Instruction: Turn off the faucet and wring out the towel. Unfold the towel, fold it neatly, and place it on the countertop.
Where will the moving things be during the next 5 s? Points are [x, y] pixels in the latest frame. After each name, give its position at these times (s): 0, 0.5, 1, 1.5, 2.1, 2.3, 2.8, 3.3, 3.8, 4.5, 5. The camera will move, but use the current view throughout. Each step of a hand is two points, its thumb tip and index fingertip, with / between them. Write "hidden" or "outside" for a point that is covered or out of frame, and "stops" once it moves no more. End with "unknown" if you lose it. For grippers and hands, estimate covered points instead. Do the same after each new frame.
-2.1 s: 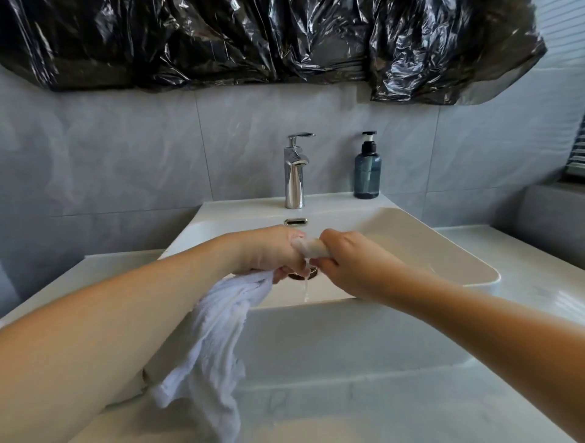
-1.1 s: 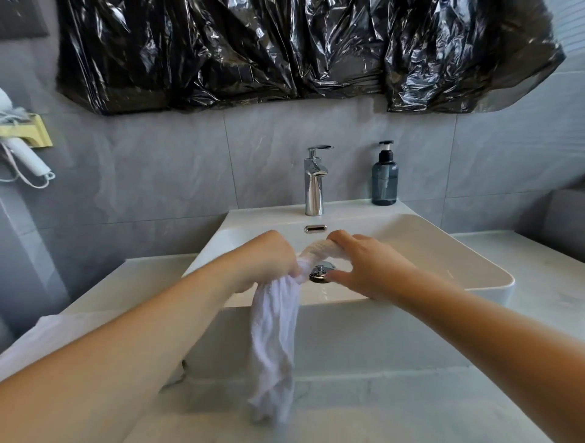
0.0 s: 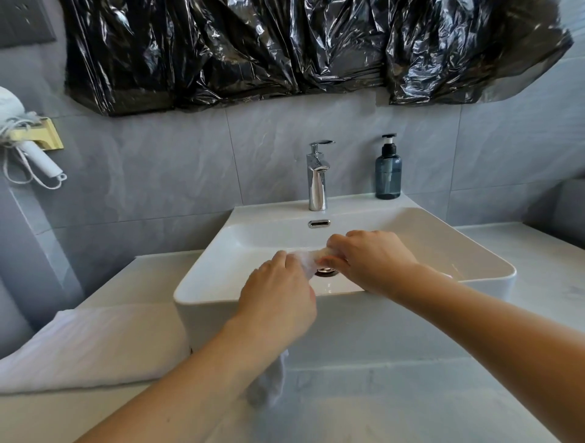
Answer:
white towel with orange hotel logo: [306, 263] [347, 248] [314, 250] [282, 250] [303, 239] [311, 207] [291, 140] [269, 145] [221, 203] [80, 273] [21, 219]
left hand: [310, 274]/[300, 259] [305, 248]/[301, 243] [293, 246]/[293, 244] [321, 238]/[304, 229] [334, 229]/[332, 230] [324, 235]/[321, 235] [290, 202]/[283, 193] [310, 256]/[301, 225] [210, 286]/[217, 284] [56, 275]/[48, 275] outside
right hand: [316, 253]/[331, 246] [331, 237]/[334, 246] [324, 277]/[329, 274] [341, 210]/[334, 195] [337, 182]/[331, 170] [345, 170]/[342, 162] [307, 139]/[314, 137] [287, 101]/[284, 94] [279, 118]/[274, 100] [122, 226]/[130, 223] [97, 204]/[115, 218]

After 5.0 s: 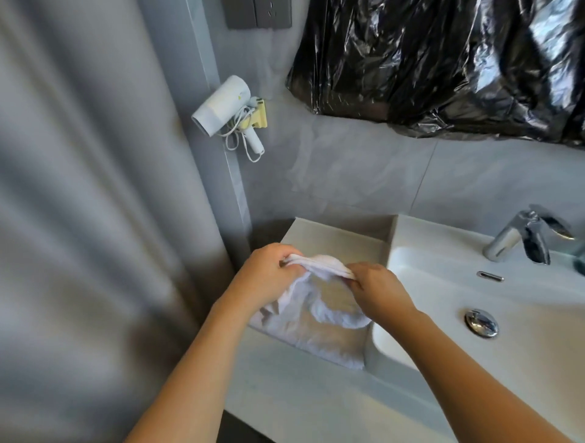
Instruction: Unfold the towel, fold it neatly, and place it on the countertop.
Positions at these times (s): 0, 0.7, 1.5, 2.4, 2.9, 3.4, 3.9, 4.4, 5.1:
white towel with orange hotel logo: [306, 288] [290, 269] [326, 262] [332, 274] [315, 276] [307, 272] [311, 278] [314, 279] [318, 261]
left hand: [302, 264]/[305, 266] [248, 249]/[255, 242] [291, 212]/[293, 204] [332, 276]/[335, 279] [320, 253]/[325, 256] [310, 251]/[307, 249] [302, 260]/[294, 266] [312, 262]/[315, 260] [292, 262]/[296, 263]
right hand: [342, 273]/[347, 278] [303, 233]/[304, 252] [364, 230]/[372, 228] [337, 248]/[341, 248] [347, 242]/[347, 243] [348, 236]/[351, 239] [357, 253]/[364, 253] [327, 269]/[325, 270] [332, 265]/[328, 282]

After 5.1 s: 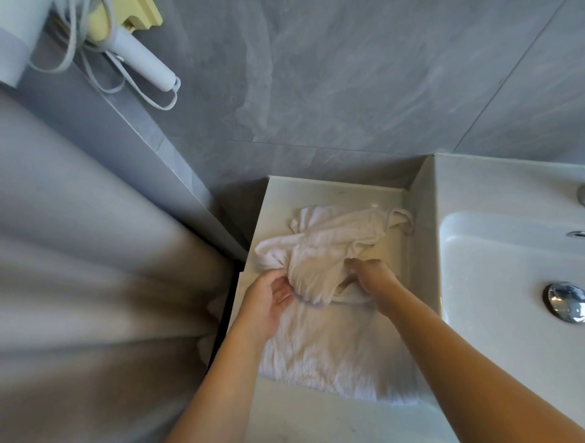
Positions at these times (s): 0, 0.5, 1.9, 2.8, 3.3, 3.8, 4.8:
white towel with orange hotel logo: [322, 256] [320, 255] [319, 332] [332, 297] [319, 286] [320, 292] [312, 316]
left hand: [285, 270]/[290, 267] [265, 259]/[268, 259] [232, 292]/[239, 277] [305, 215]/[293, 217] [275, 184]/[276, 177] [283, 254]/[278, 233] outside
right hand: [345, 259]/[342, 281] [387, 232]/[374, 239] [401, 295]/[392, 278] [380, 210]/[381, 204] [374, 233]/[378, 232] [364, 240]/[361, 217] outside/[310, 413]

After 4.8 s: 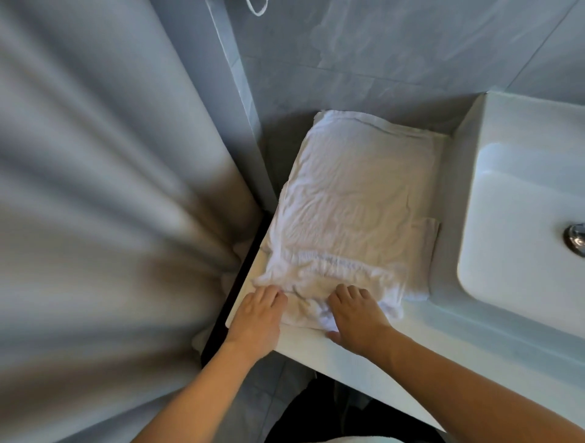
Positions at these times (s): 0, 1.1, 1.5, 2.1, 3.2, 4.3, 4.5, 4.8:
white towel with orange hotel logo: [347, 219] [354, 243] [354, 214] [356, 215] [358, 223] [371, 110] [379, 117] [367, 169]
left hand: [268, 332]/[279, 314] [282, 254]/[283, 256] [306, 148]/[300, 164] [321, 152]/[316, 158] [297, 207]/[309, 209] [274, 64]/[282, 61] [282, 91]/[287, 89] [274, 79]/[282, 79]
right hand: [326, 326]/[332, 295] [402, 263]/[402, 267] [409, 158]/[419, 162] [398, 160]/[404, 164] [385, 192]/[378, 189] [471, 71]/[464, 67] [478, 115]/[473, 120] [471, 138]/[485, 142]

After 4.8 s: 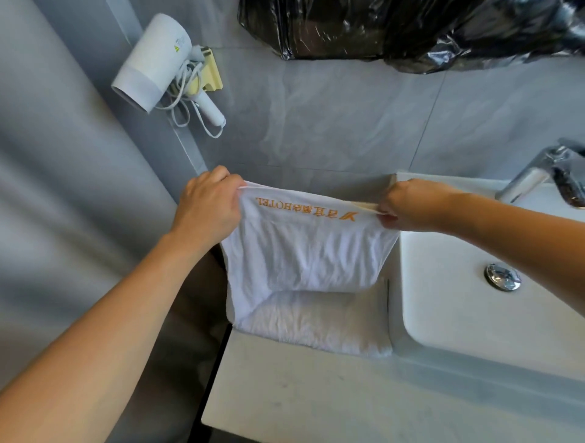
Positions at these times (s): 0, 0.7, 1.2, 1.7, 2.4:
white towel with orange hotel logo: [311, 247] [327, 206] [321, 258] [326, 233] [327, 226]
left hand: [229, 190]/[235, 188] [250, 208]/[253, 213] [275, 230]/[275, 237] [285, 205]/[285, 207] [311, 226]/[307, 209]
right hand: [381, 215]/[392, 216] [380, 214]/[389, 220] [374, 238]/[370, 235] [373, 220]/[375, 214] [346, 224]/[356, 210]

